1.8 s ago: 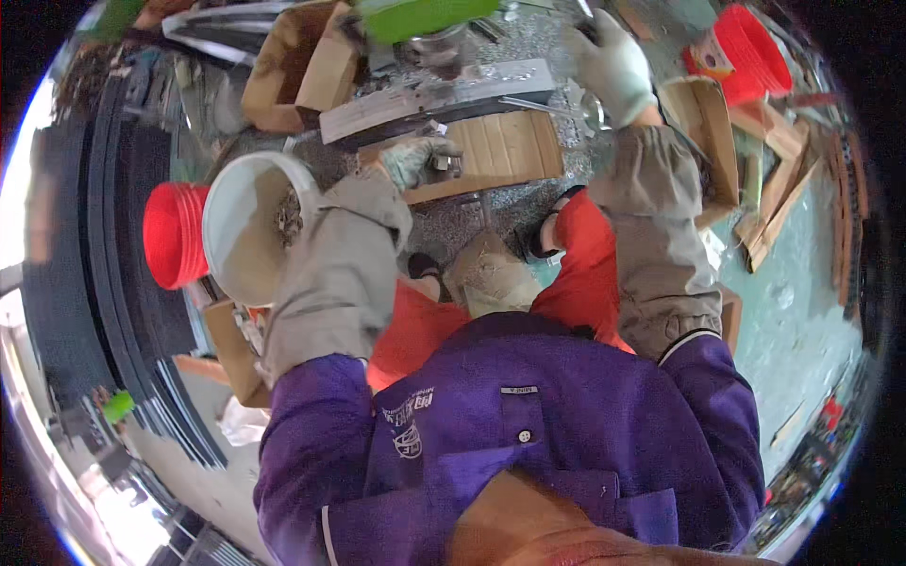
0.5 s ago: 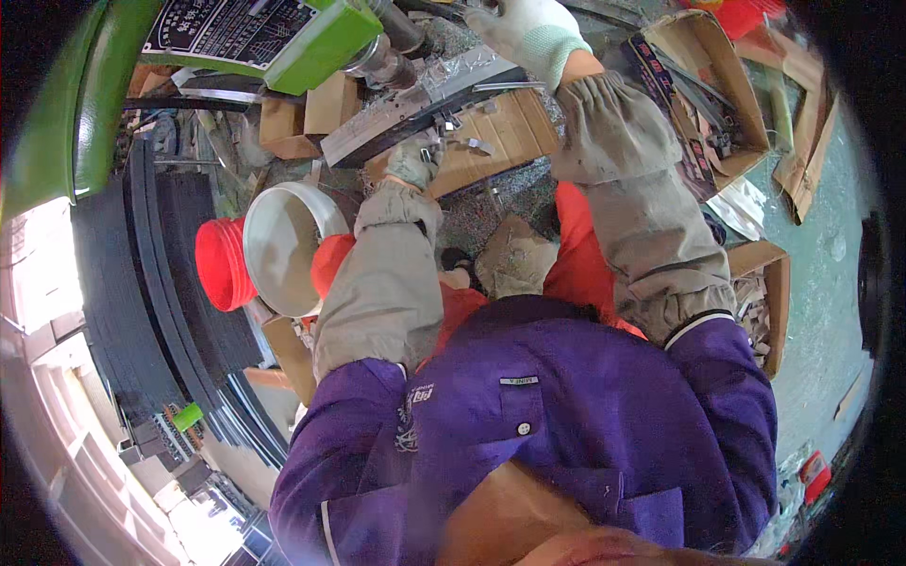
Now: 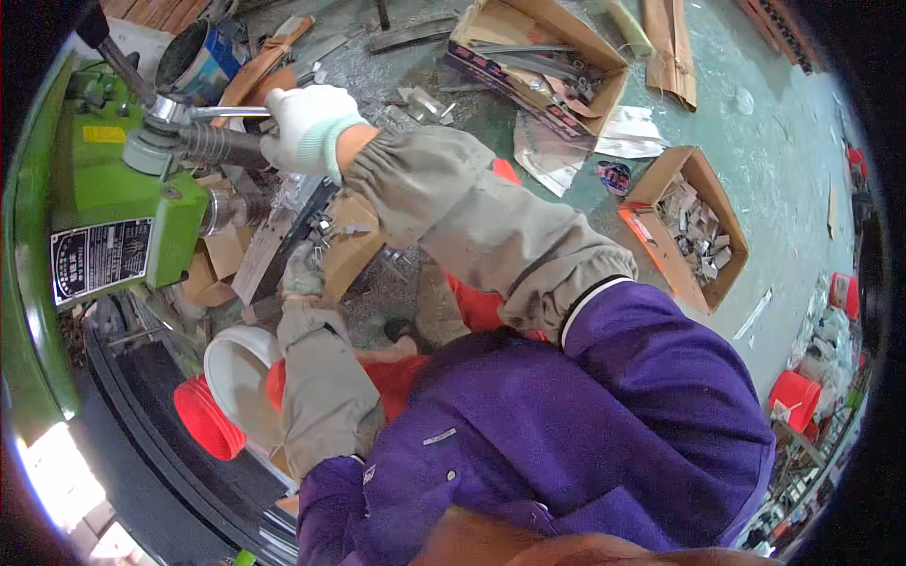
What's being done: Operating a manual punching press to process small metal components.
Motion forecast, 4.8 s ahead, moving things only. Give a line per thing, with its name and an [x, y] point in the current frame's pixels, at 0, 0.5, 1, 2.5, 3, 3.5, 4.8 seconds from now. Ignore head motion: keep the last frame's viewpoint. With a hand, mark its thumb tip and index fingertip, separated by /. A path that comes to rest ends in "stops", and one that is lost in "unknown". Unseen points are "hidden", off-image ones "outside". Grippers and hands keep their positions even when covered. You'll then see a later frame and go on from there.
metal press lever handle: [235, 112] [210, 103] [192, 97] hidden hidden hidden hidden
left hand: [311, 248]/[319, 241] [302, 232]/[306, 230] [321, 245]/[327, 239] [345, 316]/[348, 317] [340, 324]/[339, 329] [342, 330]/[350, 335] [327, 338]/[323, 342]
right hand: [272, 142]/[287, 121] [276, 127]/[289, 98] [314, 86]/[317, 73] [318, 60]/[338, 62] [308, 73]/[333, 71] [309, 66]/[328, 67] [323, 61]/[338, 63]

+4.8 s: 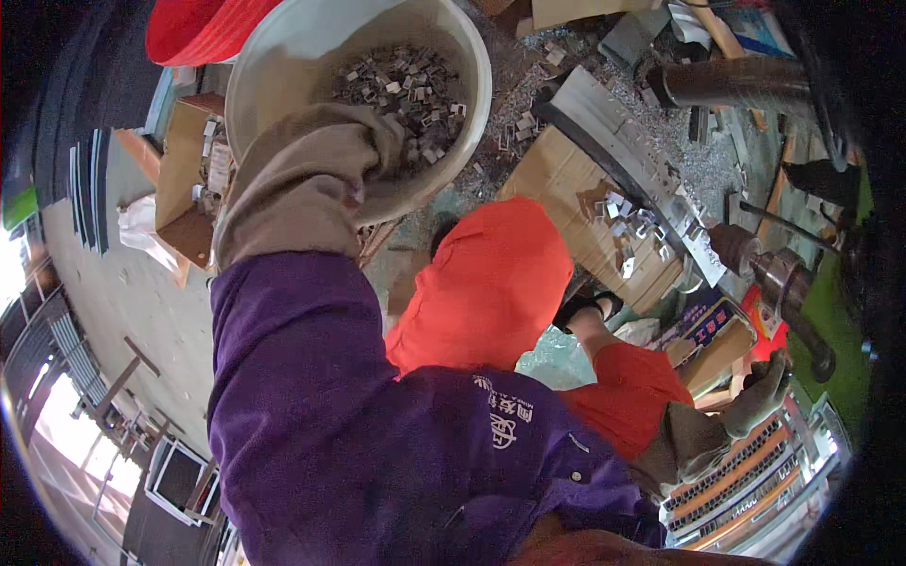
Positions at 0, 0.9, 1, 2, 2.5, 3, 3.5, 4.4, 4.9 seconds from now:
metal press lever handle: hidden hidden hidden hidden hidden hidden hidden [801, 327] [800, 360]
handful of small metal clips: [408, 144] [375, 131] [383, 125] [615, 207] [609, 211] [609, 211] [609, 211] hidden hidden
small U-shaped metal clip: hidden hidden hidden hidden hidden hidden hidden [615, 212] [659, 177]
left hand: [407, 125]/[394, 114] [407, 120]/[409, 110] [407, 113]/[409, 103] [630, 205]/[625, 206] [594, 167]/[600, 159] [497, 260]/[492, 254] [482, 250]/[476, 247] [625, 234]/[608, 215] [662, 197]/[650, 182]
right hand: [780, 358]/[773, 358] [785, 349]/[788, 335] [783, 346]/[786, 334] [782, 355]/[785, 337] [785, 356]/[789, 337] [782, 345]/[783, 325] [780, 357]/[778, 355] [777, 344]/[775, 336] [776, 377]/[776, 369]

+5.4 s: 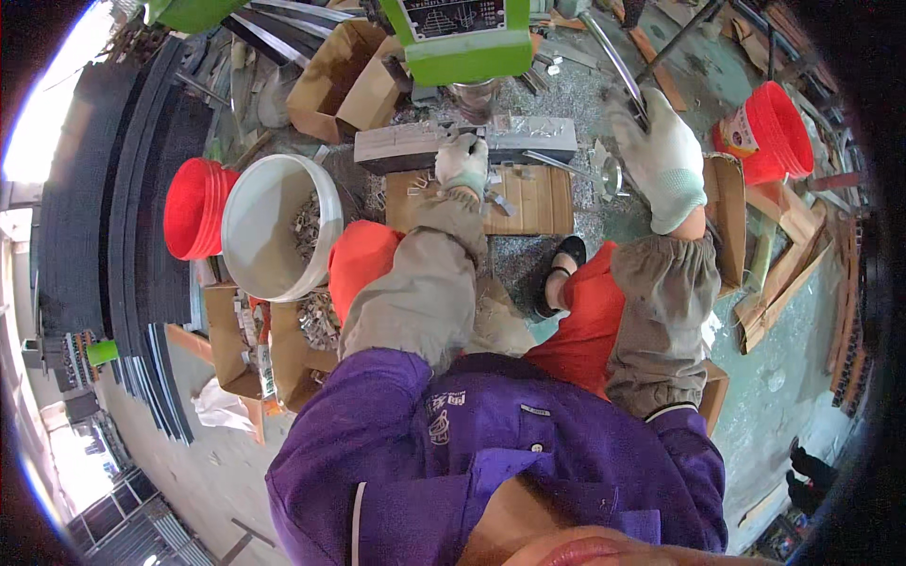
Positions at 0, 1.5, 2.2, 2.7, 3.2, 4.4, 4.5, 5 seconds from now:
metal press lever handle: [616, 64] [604, 56] [617, 49] [618, 41] [603, 47] [604, 66] [598, 63] [605, 73]
small U-shaped metal clip: hidden hidden hidden hidden hidden [442, 153] [453, 139] [466, 141]
left hand: [481, 141]/[474, 141] [485, 140]/[479, 140] [476, 135]/[464, 142] [270, 259]/[268, 252] [255, 291]/[247, 279] [455, 155]/[442, 150] [472, 146]/[451, 142] [480, 148]/[459, 142]
right hand: [613, 106]/[641, 107] [589, 73]/[599, 84] [617, 101]/[630, 100] [608, 87]/[614, 91] [602, 84]/[617, 88] [597, 94]/[611, 102] stops

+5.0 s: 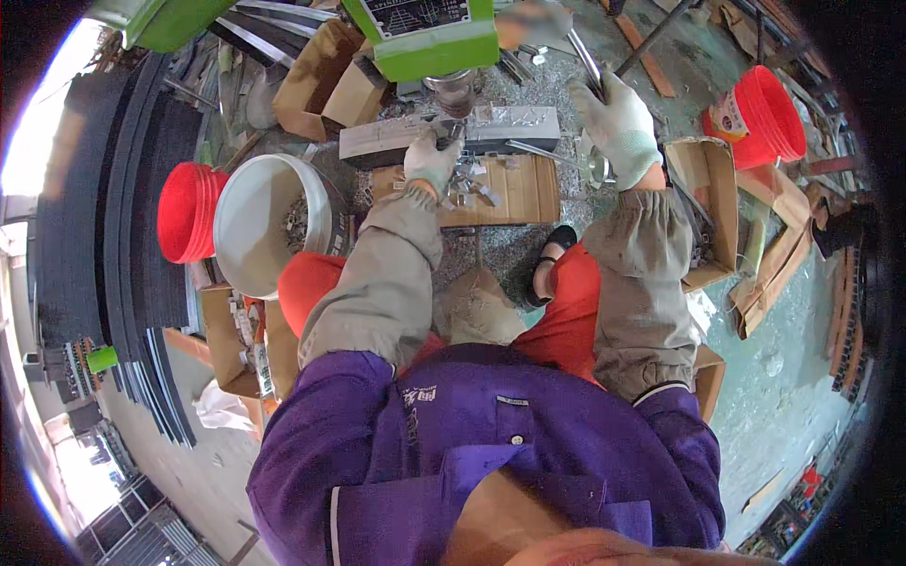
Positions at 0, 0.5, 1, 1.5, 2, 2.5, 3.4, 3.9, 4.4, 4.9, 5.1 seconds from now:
metal press lever handle: [585, 59] [582, 54] [581, 49] [580, 45] [584, 44] [580, 38] [598, 31] [585, 28] [594, 54] [597, 62] [591, 55]
small U-shaped metal clip: [450, 133] [449, 126] [454, 129] [458, 129] [466, 127] [470, 126] hidden hidden hidden hidden hidden
left hand: [464, 139]/[444, 134] [452, 129]/[439, 129] [460, 131]/[452, 133] [465, 130]/[459, 136] [468, 131]/[461, 131] [472, 127]/[464, 130] [242, 263]/[244, 260] [233, 290]/[232, 282] [438, 207]/[424, 199] [433, 205]/[418, 201] [426, 208]/[410, 204]
right hand: [577, 86]/[594, 90] [570, 83]/[590, 95] [579, 88]/[591, 93] [575, 85]/[594, 95] [571, 77]/[587, 88] [565, 58]/[581, 67] [591, 68]/[601, 72] [577, 69]/[593, 72] [579, 74]/[593, 78] [577, 74]/[591, 79] [573, 73]/[586, 76]

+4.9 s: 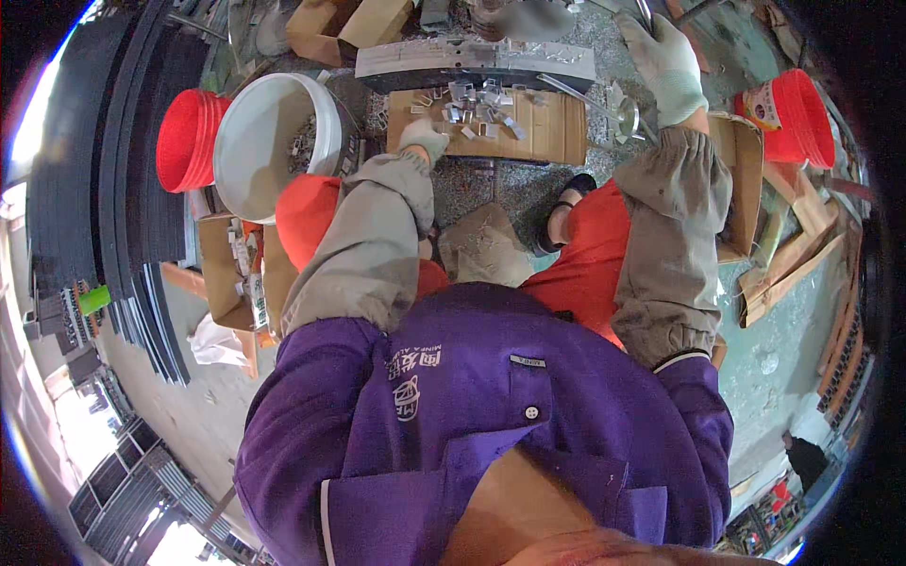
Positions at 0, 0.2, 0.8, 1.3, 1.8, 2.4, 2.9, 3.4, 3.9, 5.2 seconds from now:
metal press lever handle: [644, 11] [639, 3] outside outside outside outside outside outside outside [635, 0]
small U-shaped metal clip: hidden hidden [467, 54] [482, 62] [491, 59] [491, 54] [395, 38] hidden hidden hidden
left hand: [450, 135]/[434, 131] [442, 138]/[424, 133] [470, 60]/[461, 61] [488, 61]/[480, 62] [495, 62]/[488, 60] [495, 60]/[488, 59] [398, 45]/[392, 51] [246, 277]/[250, 275] [323, 144]/[322, 128] [475, 61]/[463, 59]
right hand: [623, 18]/[635, 28] [619, 15]/[630, 23] [622, 16]/[639, 31] [624, 22]/[641, 35] [616, 11]/[627, 30] [620, 23]/[646, 37] [645, 26]/[648, 29] [614, 6]/[626, 9] [629, 13]/[646, 19] [620, 18]/[636, 27]

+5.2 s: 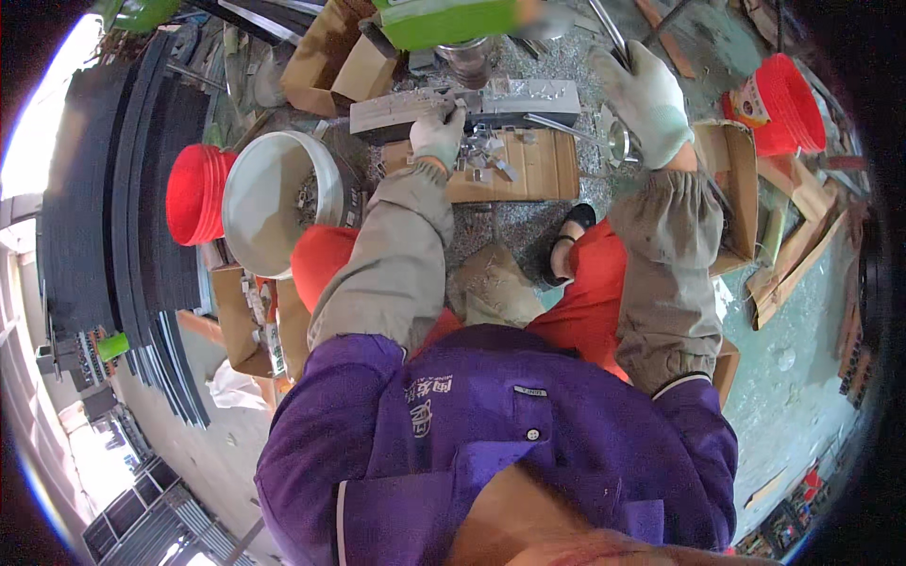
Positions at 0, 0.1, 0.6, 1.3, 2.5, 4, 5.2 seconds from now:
metal press lever handle: [609, 28] [610, 27] [606, 21] [607, 19] [617, 2] [622, 49] [604, 31]
small U-shaped metal clip: [459, 105] [459, 104] [473, 105] [484, 103] [248, 217] hidden hidden
small U-shaped metal clip: hidden hidden hidden hidden hidden [419, 152] [452, 106]
left hand: [465, 107]/[454, 105] [465, 109]/[454, 108] [484, 105]/[474, 107] [487, 106]/[481, 106] [250, 217]/[254, 208] [417, 163]/[405, 151] [457, 108]/[453, 103]
right hand: [596, 51]/[614, 55] [597, 51]/[615, 59] [598, 56]/[619, 62] [592, 41]/[607, 49] [615, 43]/[623, 42] [606, 50]/[619, 61] [585, 44]/[606, 57]

